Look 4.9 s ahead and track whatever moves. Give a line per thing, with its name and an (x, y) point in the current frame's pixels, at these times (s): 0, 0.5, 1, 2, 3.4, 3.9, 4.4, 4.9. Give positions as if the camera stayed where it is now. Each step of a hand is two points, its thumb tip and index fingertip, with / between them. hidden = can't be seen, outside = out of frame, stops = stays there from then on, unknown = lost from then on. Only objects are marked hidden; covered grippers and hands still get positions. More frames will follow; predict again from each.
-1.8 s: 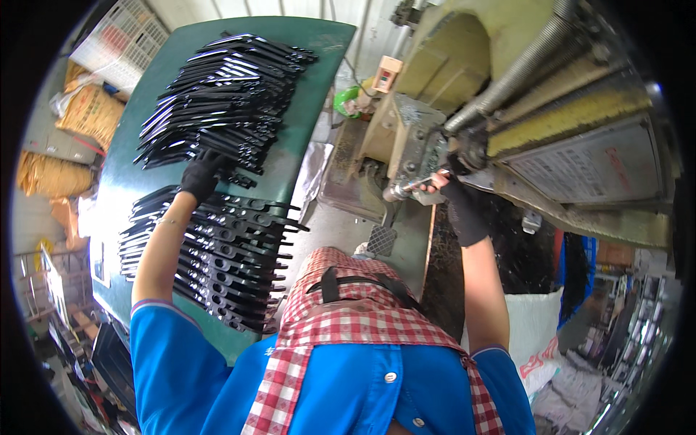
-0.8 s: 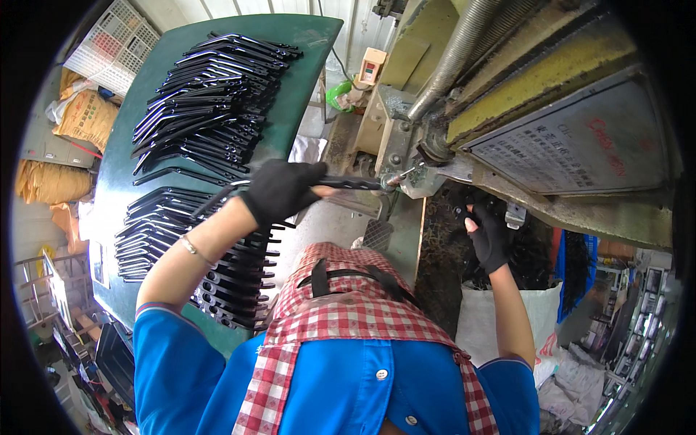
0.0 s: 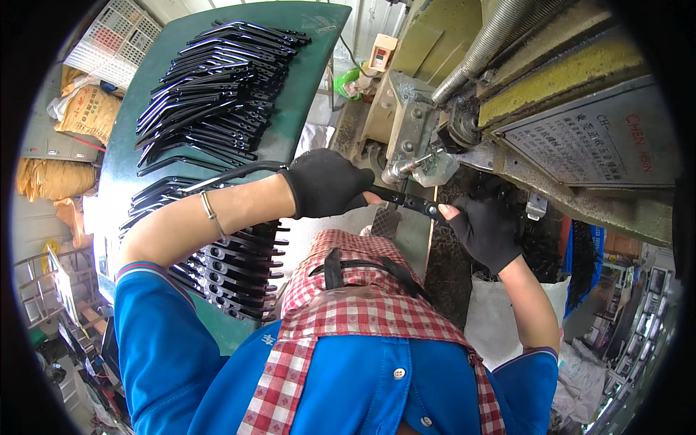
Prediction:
black bent wiper arm: (310, 174) (332, 143) (346, 134) (315, 119) (181, 250) hidden hidden hidden
black bent wiper arm: (194, 162) (194, 162) (194, 162) (194, 162) (194, 162) (194, 162) (196, 160) (222, 140)
short black wiper arm head: (448, 214) (463, 172) (460, 170) (457, 177) (265, 269) hidden hidden hidden
left hand: (373, 202)/(354, 186) (393, 164)/(371, 152) (398, 158)/(378, 148) (379, 156)/(372, 137) (174, 243)/(174, 235) (212, 179)/(218, 163) (208, 173)/(209, 161) (236, 145)/(248, 132)
right hand: (443, 210)/(457, 222) (463, 175)/(466, 163) (458, 167)/(462, 152) (434, 176)/(438, 173) (432, 161)/(438, 161) (441, 152)/(442, 151) (438, 161)/(441, 157) (499, 225)/(508, 227)

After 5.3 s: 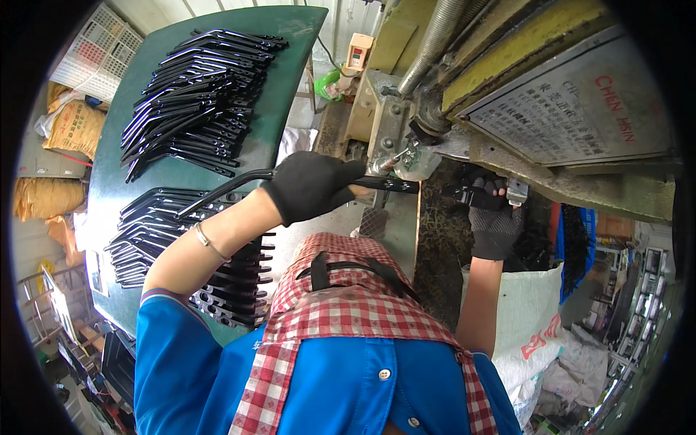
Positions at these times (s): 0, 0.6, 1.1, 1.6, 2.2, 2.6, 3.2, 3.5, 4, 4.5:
black bent wiper arm: (304, 177) (309, 178) (313, 169) (295, 149) (301, 144) (314, 146) (329, 129) (331, 121) (316, 135) (318, 131)
short black wiper arm head: (476, 197) (464, 196) (451, 180) (427, 184) (437, 187) (442, 175) (446, 165) (442, 159) stops
left hand: (351, 196)/(349, 178) (365, 196)/(355, 181) (365, 183)/(356, 166) (347, 173)/(338, 158) (350, 171)/(340, 152) (364, 167)/(351, 151) (366, 153)/(355, 143) (371, 146)/(361, 134) (333, 144)/(309, 133) (332, 143)/(308, 134)
right hand: (521, 196)/(511, 180) (514, 183)/(504, 190) (477, 170)/(474, 157) (420, 210)/(438, 198) (419, 208)/(430, 186) (429, 185)/(435, 159) (425, 178)/(434, 157) (425, 176)/(435, 160) (434, 167)/(441, 151) (435, 160)/(438, 147)

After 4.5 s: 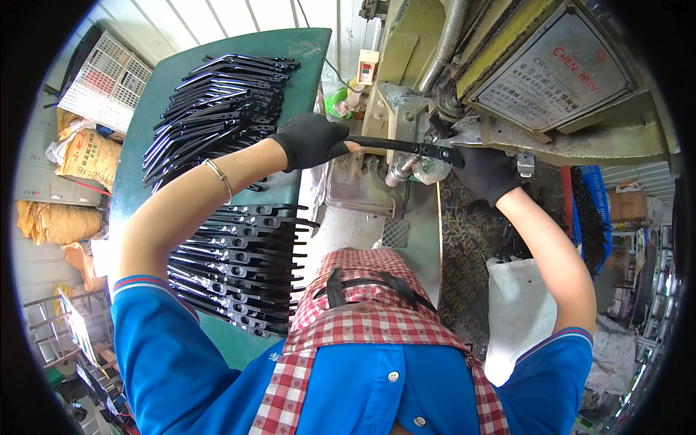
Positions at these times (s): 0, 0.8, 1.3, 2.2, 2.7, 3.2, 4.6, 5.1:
black bent wiper arm: (343, 140) (340, 143) (339, 134) (323, 154) (306, 193) (309, 177) (308, 175) (311, 153)
short black wiper arm head: (455, 158) (456, 160) (455, 163) (471, 201) (480, 221) (464, 230) (465, 214) (462, 182)
left hand: (356, 151)/(332, 145) (356, 151)/(332, 146) (353, 148)/(331, 139) (334, 163)/(316, 145) (296, 201)/(270, 185) (303, 189)/(264, 168) (305, 177)/(279, 187) (307, 153)/(281, 168)
right hand: (450, 159)/(451, 147) (450, 166)/(450, 150) (452, 164)/(456, 155) (464, 204)/(471, 184) (475, 209)/(488, 193) (455, 229)/(472, 207) (459, 222)/(471, 201) (453, 187)/(459, 170)

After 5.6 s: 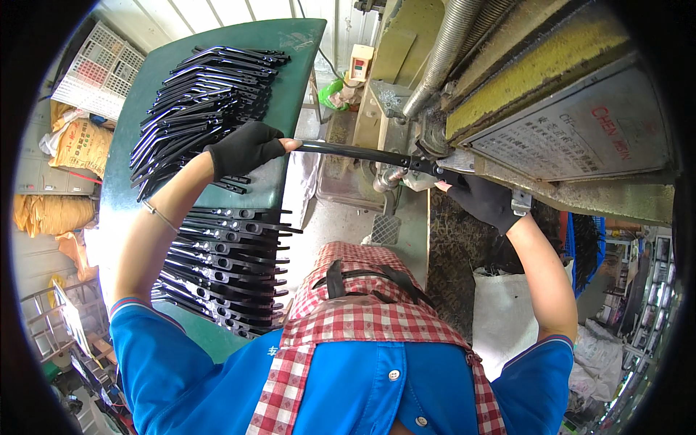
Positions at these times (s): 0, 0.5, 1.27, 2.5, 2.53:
black bent wiper arm: (296, 146) (298, 138) (299, 144) (202, 209) (202, 209)
short black wiper arm head: (450, 176) (445, 180) (448, 179) (285, 227) (285, 227)
left hand: (296, 145)/(261, 158) (301, 142)/(271, 145) (351, 164)/(349, 149) (214, 197)/(213, 189) (210, 196)/(210, 185)
right hand: (442, 187)/(441, 161) (427, 193)/(432, 171) (417, 192)/(420, 185) (431, 154)/(430, 154) (433, 151)/(432, 151)

